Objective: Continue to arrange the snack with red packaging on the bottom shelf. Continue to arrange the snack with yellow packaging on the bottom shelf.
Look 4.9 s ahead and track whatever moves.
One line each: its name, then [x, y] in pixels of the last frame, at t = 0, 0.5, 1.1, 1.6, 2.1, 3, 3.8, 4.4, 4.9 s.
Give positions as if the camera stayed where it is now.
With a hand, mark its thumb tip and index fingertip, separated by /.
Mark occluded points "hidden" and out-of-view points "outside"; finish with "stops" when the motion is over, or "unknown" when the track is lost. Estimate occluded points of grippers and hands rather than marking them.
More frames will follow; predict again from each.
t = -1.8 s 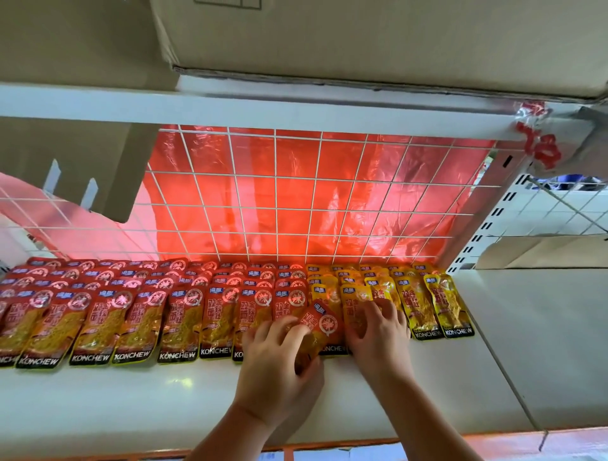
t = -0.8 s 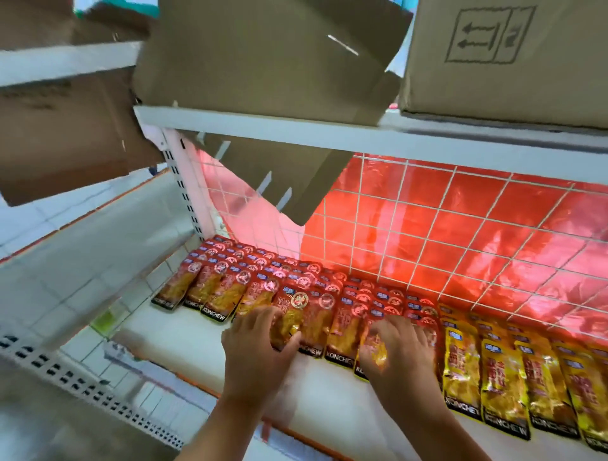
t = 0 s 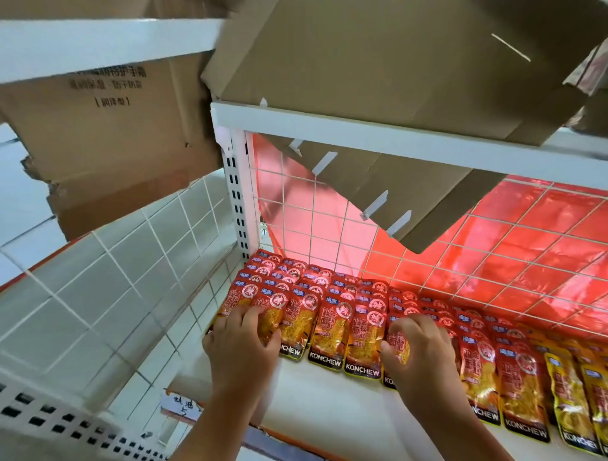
left hand: [280, 333]/[260, 310] [283, 334]/[261, 311] [323, 332]/[304, 309] outside unknown
right hand: [382, 344]/[388, 334] [382, 351]/[391, 337] [402, 350]/[412, 330] outside unknown

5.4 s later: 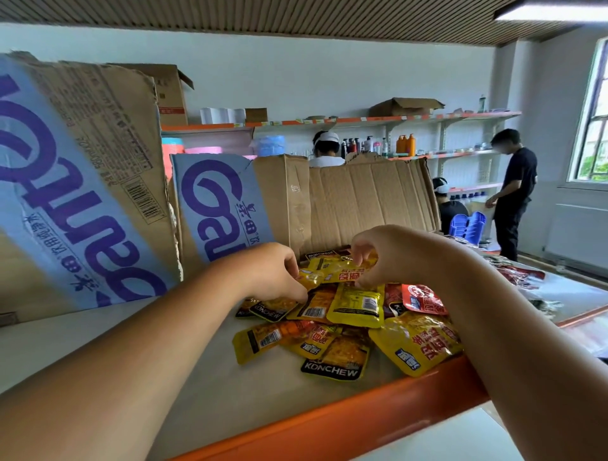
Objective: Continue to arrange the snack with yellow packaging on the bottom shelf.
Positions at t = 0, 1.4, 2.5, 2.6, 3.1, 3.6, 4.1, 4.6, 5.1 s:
yellow snack packet: [348, 269] hidden hidden outside outside outside outside outside outside
yellow snack packet: [290, 295] hidden outside outside outside outside outside outside outside
right hand: [354, 284]/[352, 265] outside outside outside outside outside outside outside outside

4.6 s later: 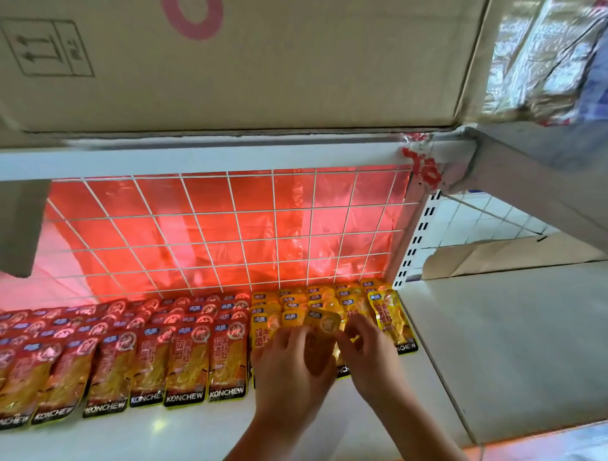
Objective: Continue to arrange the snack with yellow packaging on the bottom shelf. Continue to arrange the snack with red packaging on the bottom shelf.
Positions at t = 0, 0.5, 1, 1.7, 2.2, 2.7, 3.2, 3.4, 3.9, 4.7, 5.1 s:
yellow snack packet: [319, 339] [374, 333] [367, 328] [363, 329] [369, 338] [369, 338] [369, 338] [369, 338] [365, 335] stops
left hand: [340, 356]/[317, 334] [384, 369]/[372, 337] [358, 391]/[356, 360] [359, 391]/[357, 366] [358, 390]/[359, 365] [357, 389]/[358, 366] [357, 388]/[356, 360] [360, 399]/[355, 355] [359, 390]/[351, 354] [352, 390]/[347, 361] [353, 390]/[348, 360]
right hand: [335, 333]/[347, 342] [355, 346]/[372, 322] [347, 332]/[371, 318] [345, 327]/[367, 321] [386, 323]/[395, 311] [386, 322]/[397, 316] [390, 322]/[402, 320] [383, 329]/[390, 317] [366, 363]/[368, 328] [361, 362]/[368, 326] [359, 362]/[367, 326]

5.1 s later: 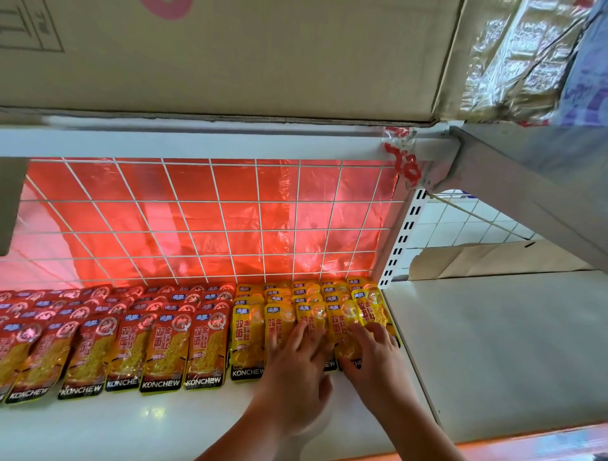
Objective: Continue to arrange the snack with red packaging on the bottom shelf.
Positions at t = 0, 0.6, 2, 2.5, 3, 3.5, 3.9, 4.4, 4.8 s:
left hand: [329, 386]/[327, 356] [321, 362]/[322, 329] unknown
right hand: [337, 358]/[348, 323] [327, 330]/[337, 302] unknown

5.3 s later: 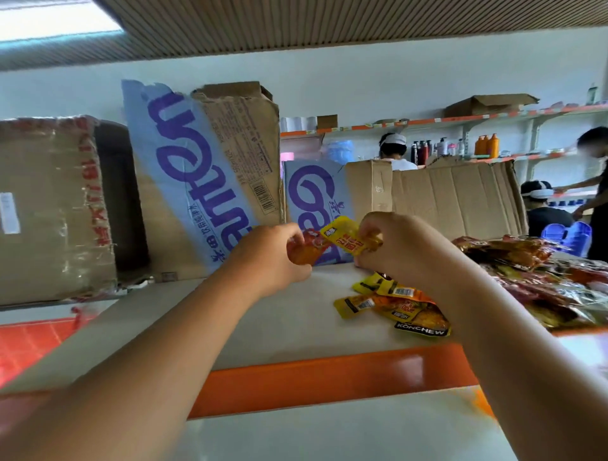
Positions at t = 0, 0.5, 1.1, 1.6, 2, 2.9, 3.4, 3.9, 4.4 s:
yellow snack packet: [353, 241] [51, 291] outside outside outside outside [70, 458] [69, 455] [55, 455]
red snack packet: [306, 249] [61, 288] outside outside outside outside outside outside outside
left hand: [312, 267]/[305, 246] [74, 317]/[65, 285] outside outside outside outside outside outside outside
right hand: [357, 257]/[356, 236] [120, 303]/[130, 276] outside outside outside outside outside/[131, 460] outside/[132, 456] outside/[124, 451]

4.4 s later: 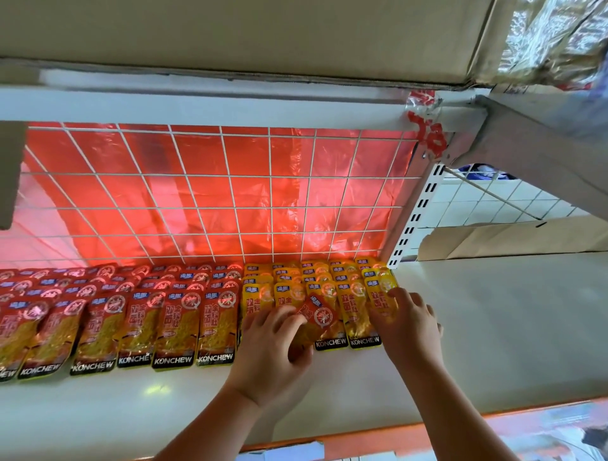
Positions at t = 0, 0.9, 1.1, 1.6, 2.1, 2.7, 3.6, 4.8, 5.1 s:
yellow snack packet: [384, 302] [364, 315] hidden hidden hidden hidden hidden hidden hidden
red snack packet: [309, 324] [119, 347] [52, 356] outside outside outside outside outside outside
left hand: [309, 348]/[303, 324] [124, 368]/[111, 349] [63, 374]/[45, 357] outside outside outside outside outside outside
right hand: [368, 307]/[388, 296] [165, 329]/[181, 303] [134, 329]/[151, 300] [74, 327]/[97, 299] [56, 330]/[87, 299] [55, 337]/[86, 308] [62, 335]/[90, 312] [65, 329]/[92, 304] [61, 331]/[84, 307]

